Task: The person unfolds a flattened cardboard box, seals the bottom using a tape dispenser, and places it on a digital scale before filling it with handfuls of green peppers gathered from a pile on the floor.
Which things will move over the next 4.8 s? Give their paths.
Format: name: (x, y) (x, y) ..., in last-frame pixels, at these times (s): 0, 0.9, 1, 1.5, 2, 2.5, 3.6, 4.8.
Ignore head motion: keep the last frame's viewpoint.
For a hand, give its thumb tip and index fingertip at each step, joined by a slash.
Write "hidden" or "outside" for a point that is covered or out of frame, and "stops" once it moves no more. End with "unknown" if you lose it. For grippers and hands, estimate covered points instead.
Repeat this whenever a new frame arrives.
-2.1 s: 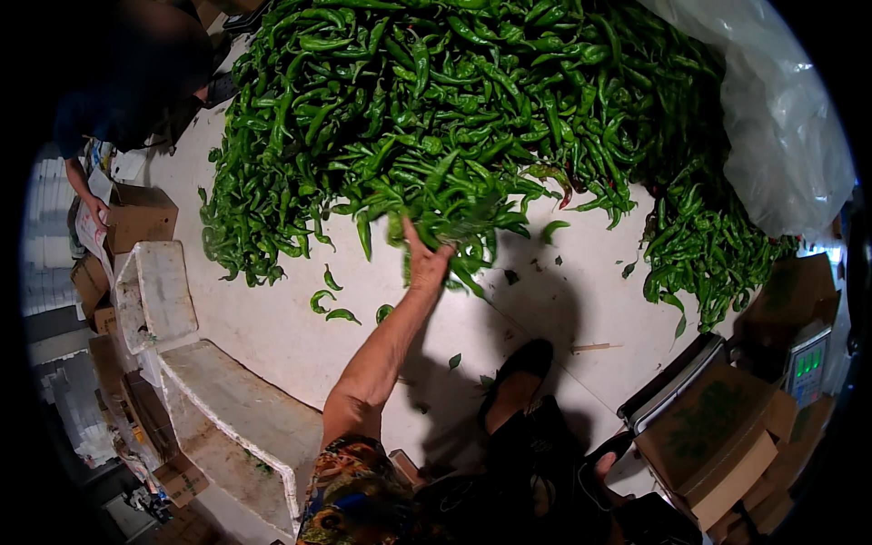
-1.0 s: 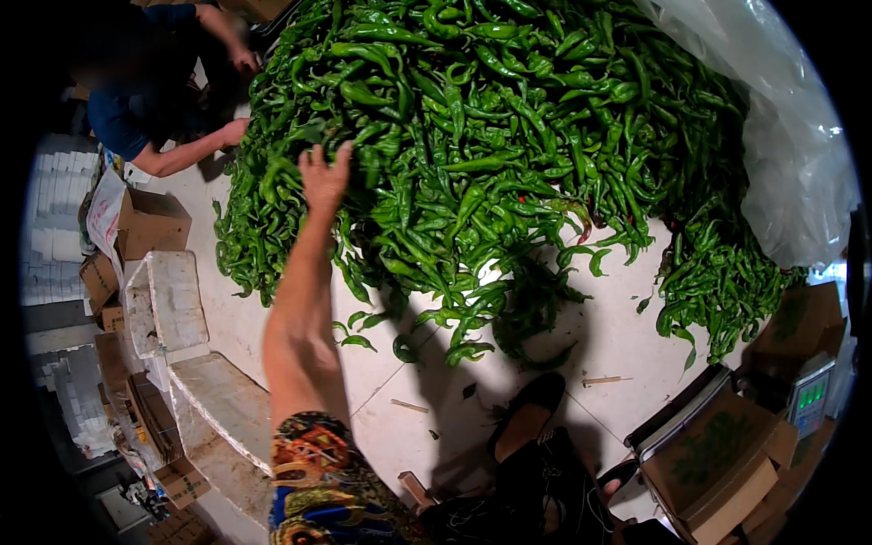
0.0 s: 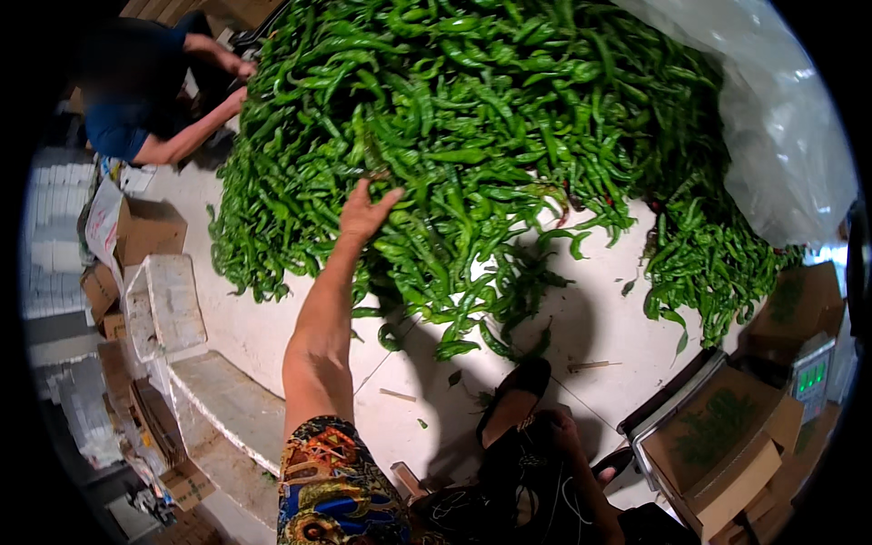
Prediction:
left hand: (402, 197)/(374, 178) (545, 249)/(521, 226) (589, 257)/(572, 227) (376, 167)/(363, 165) (449, 192)/(422, 170) (525, 268)/(526, 240) (433, 244)/(433, 216) (434, 243)/(442, 220)
right hand: (545, 421)/(542, 414) (549, 418)/(547, 409) (553, 419)/(551, 408) (599, 411)/(595, 408) (616, 383)/(613, 373) (625, 370)/(622, 362) (577, 412)/(577, 406) (562, 416)/(562, 406)

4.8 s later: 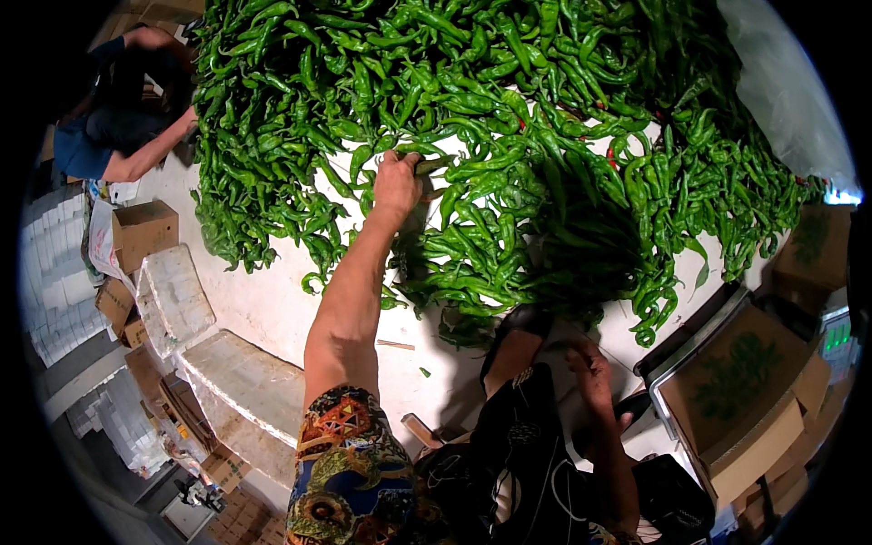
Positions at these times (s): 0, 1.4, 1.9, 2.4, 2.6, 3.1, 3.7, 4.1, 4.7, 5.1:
small bunch of discolored peppers: (431, 165) (594, 288) (609, 350) (673, 406) (691, 404) (722, 405) hidden hidden hidden hidden
left hand: (412, 180)/(417, 154) (447, 209)/(439, 179) (629, 300)/(636, 246) (734, 423)/(740, 371) (729, 476)/(755, 394) (729, 458)/(781, 434) unknown
right hand: (572, 358)/(571, 346) (647, 302)/(624, 273) (674, 358)/(664, 325) (694, 465)/(728, 412) (723, 448)/(735, 400) (747, 419)/(748, 390) outside/(751, 520) (739, 524)/(757, 509) (614, 396)/(611, 386) (598, 350)/(607, 343)

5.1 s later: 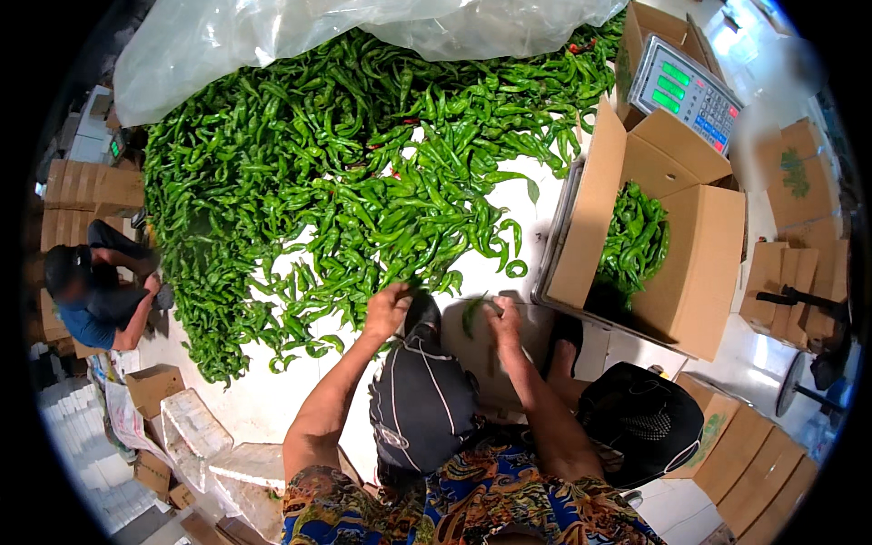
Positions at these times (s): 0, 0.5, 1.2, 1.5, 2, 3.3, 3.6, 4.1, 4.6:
left hand: (406, 300)/(404, 288) (529, 178)/(541, 162) (517, 171)/(523, 162) (441, 228)/(446, 212) (468, 191)/(473, 164) (425, 295)/(416, 266) (415, 319)/(411, 308) (419, 294)/(423, 292) (416, 288)/(408, 255)
right hand: (482, 308)/(493, 300) (483, 311)/(511, 293) (486, 312)/(510, 296) (483, 314)/(507, 296) (486, 306)/(509, 289) (465, 288)/(468, 281) (454, 289)/(456, 285) (474, 300)/(475, 297) (485, 303)/(493, 298)

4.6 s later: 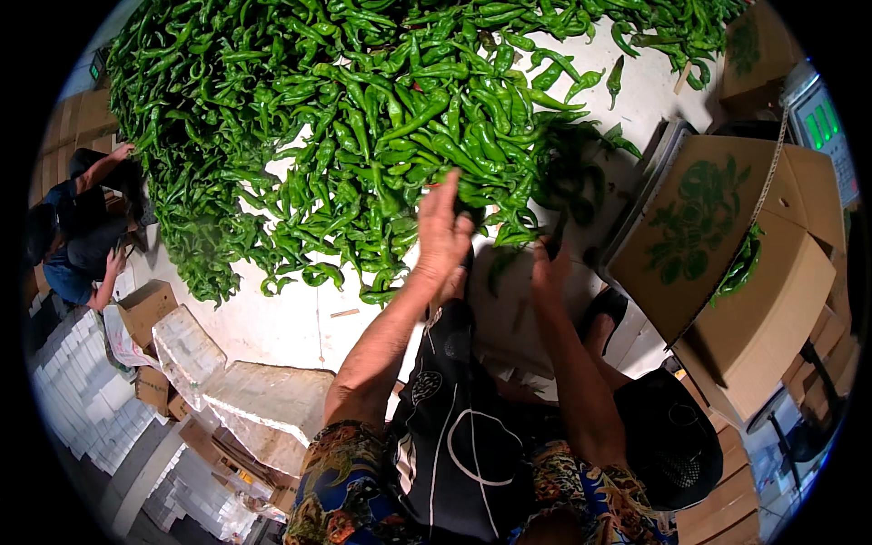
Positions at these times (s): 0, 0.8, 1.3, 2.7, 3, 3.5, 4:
large handful of green peppers: (456, 157) (466, 180) (458, 180) (488, 175) (494, 166) (492, 185) (467, 190)
left hand: (460, 220)/(457, 175) (459, 230)/(459, 217) (484, 234)/(481, 228) (429, 135)/(435, 96) (457, 109)/(458, 83) (521, 172)/(518, 142) (423, 241)/(404, 152)
right hand: (536, 246)/(545, 239) (534, 248)/(537, 243) (536, 250)/(538, 243) (569, 192)/(582, 184) (563, 191)/(577, 180) (540, 205)/(544, 184) (511, 203)/(524, 163)

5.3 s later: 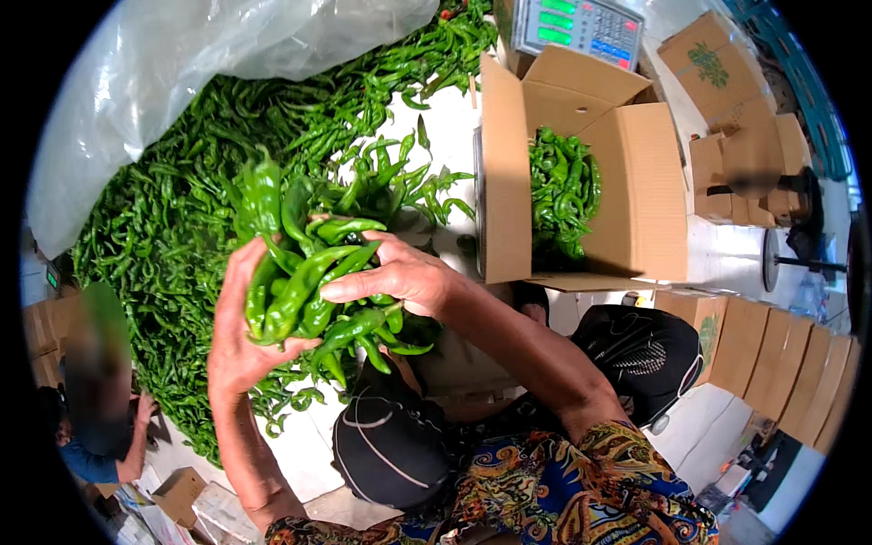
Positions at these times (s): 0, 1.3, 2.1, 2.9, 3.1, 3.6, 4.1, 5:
large handful of green peppers: (316, 272) (568, 198) stops
light green pepper: hidden hidden (611, 198) (499, 231) (536, 227) (510, 250) (465, 206) hidden
small green pepper: hidden (624, 323) hidden hidden hidden hidden (648, 304) hidden
left hand: (326, 343)/(273, 240) (590, 187)/(579, 155) (601, 210)/(595, 192) (511, 258)/(495, 224) (543, 262)/(527, 235) (525, 272)/(503, 239) (481, 234)/(464, 204) (216, 511)/(211, 503)
right hand: (333, 294)/(308, 235) (639, 183)/(616, 149) (637, 207)/(640, 191) (587, 323)/(583, 309) (547, 317)/(551, 305) (533, 313)/(535, 302) (648, 322)/(653, 307) (536, 444)/(521, 435)

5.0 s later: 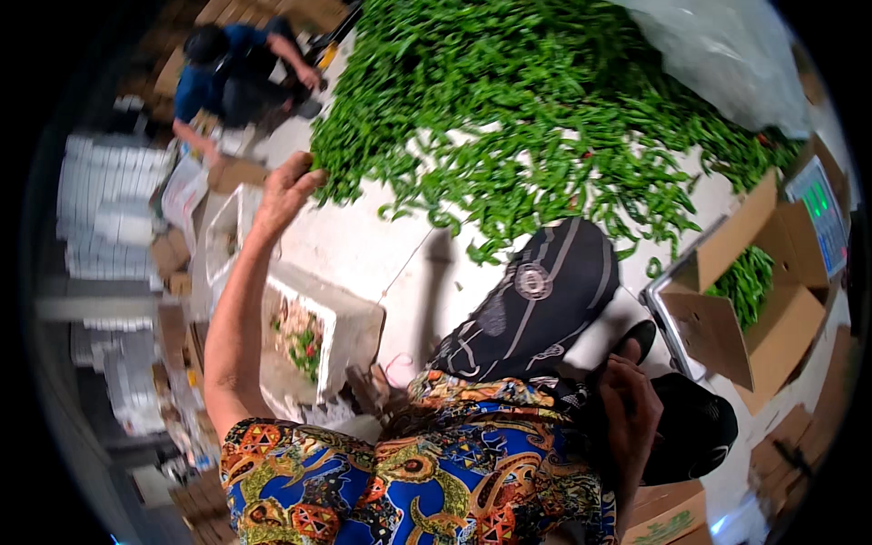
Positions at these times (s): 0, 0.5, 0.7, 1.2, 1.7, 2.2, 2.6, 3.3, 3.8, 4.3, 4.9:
long pointed green pepper: hidden hidden hidden hidden hidden hidden hidden (597, 175) (561, 176) (549, 186) (546, 186)
left hand: (320, 172)/(319, 168) (256, 301)/(259, 300) (317, 264)/(322, 255) (456, 222)/(452, 192) (578, 217)/(582, 200) (666, 240)/(671, 234) (616, 174)/(620, 174) (582, 174)/(579, 165) (553, 182)/(557, 161) (545, 205)/(549, 172) (534, 197)/(534, 179)
right hand: (608, 392)/(615, 369) (598, 345)/(598, 325) (597, 336)/(604, 324) (586, 310)/(594, 315) (601, 272)/(623, 270) (625, 279)/(654, 280) (607, 275)/(609, 270) (609, 265)/(618, 262) (607, 252)/(621, 249) (571, 186)/(560, 187) (563, 188)/(560, 182)

